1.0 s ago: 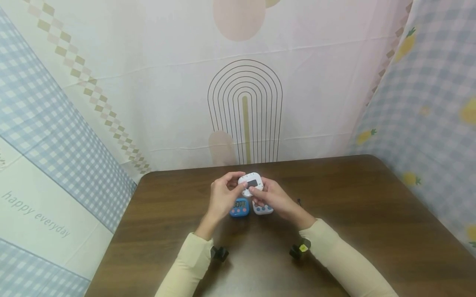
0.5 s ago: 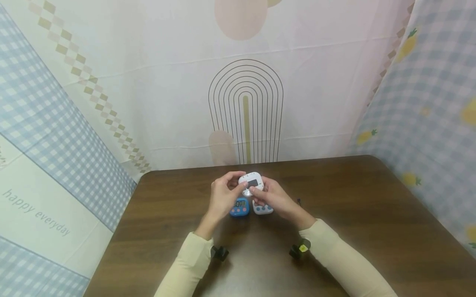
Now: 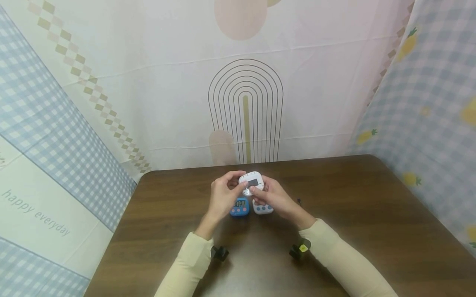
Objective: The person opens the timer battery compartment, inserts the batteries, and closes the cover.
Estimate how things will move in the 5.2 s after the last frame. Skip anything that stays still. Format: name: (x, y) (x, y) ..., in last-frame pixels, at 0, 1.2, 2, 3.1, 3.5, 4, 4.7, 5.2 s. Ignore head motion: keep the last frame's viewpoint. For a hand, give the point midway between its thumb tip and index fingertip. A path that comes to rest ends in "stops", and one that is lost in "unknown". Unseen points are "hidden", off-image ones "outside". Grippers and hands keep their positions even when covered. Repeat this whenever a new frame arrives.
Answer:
white battery cover: (254, 191) (253, 192) (253, 188) (252, 202) (253, 207) (252, 215) (252, 222) (254, 230)
right hand: (251, 186) (252, 186) (254, 182) (254, 201) (254, 208) (255, 215) (256, 222) (257, 228)

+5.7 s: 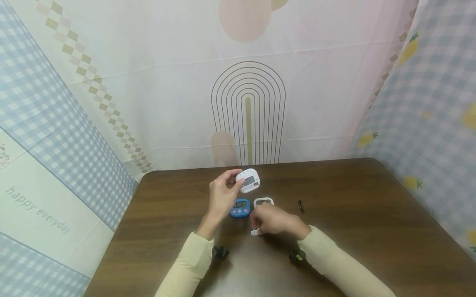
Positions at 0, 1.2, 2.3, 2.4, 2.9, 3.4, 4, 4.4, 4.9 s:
right hand: (259, 231) (260, 228) (272, 213) (273, 212) (284, 206) (289, 203) (302, 200) stops

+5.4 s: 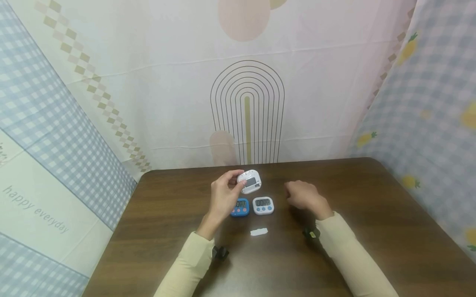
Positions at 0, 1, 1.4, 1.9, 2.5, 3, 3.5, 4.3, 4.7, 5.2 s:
small black battery: hidden (274, 187) (272, 184) (267, 183) (262, 183) (258, 188) (251, 190) stops
right hand: (289, 199) (275, 188) (272, 184) (267, 184) (262, 184) (258, 189) (251, 193) stops

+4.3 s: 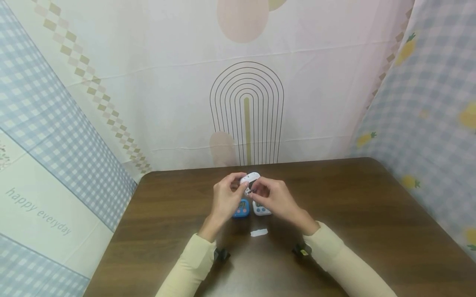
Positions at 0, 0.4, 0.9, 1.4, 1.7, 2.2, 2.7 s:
right hand: (253, 193) (253, 194) (252, 194) (254, 189) (255, 184) stops

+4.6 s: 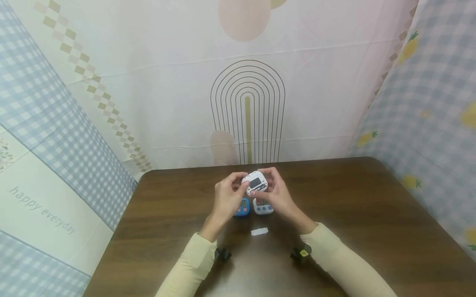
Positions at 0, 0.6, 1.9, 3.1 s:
right hand: (256, 182) (254, 183) (259, 221) (261, 232)

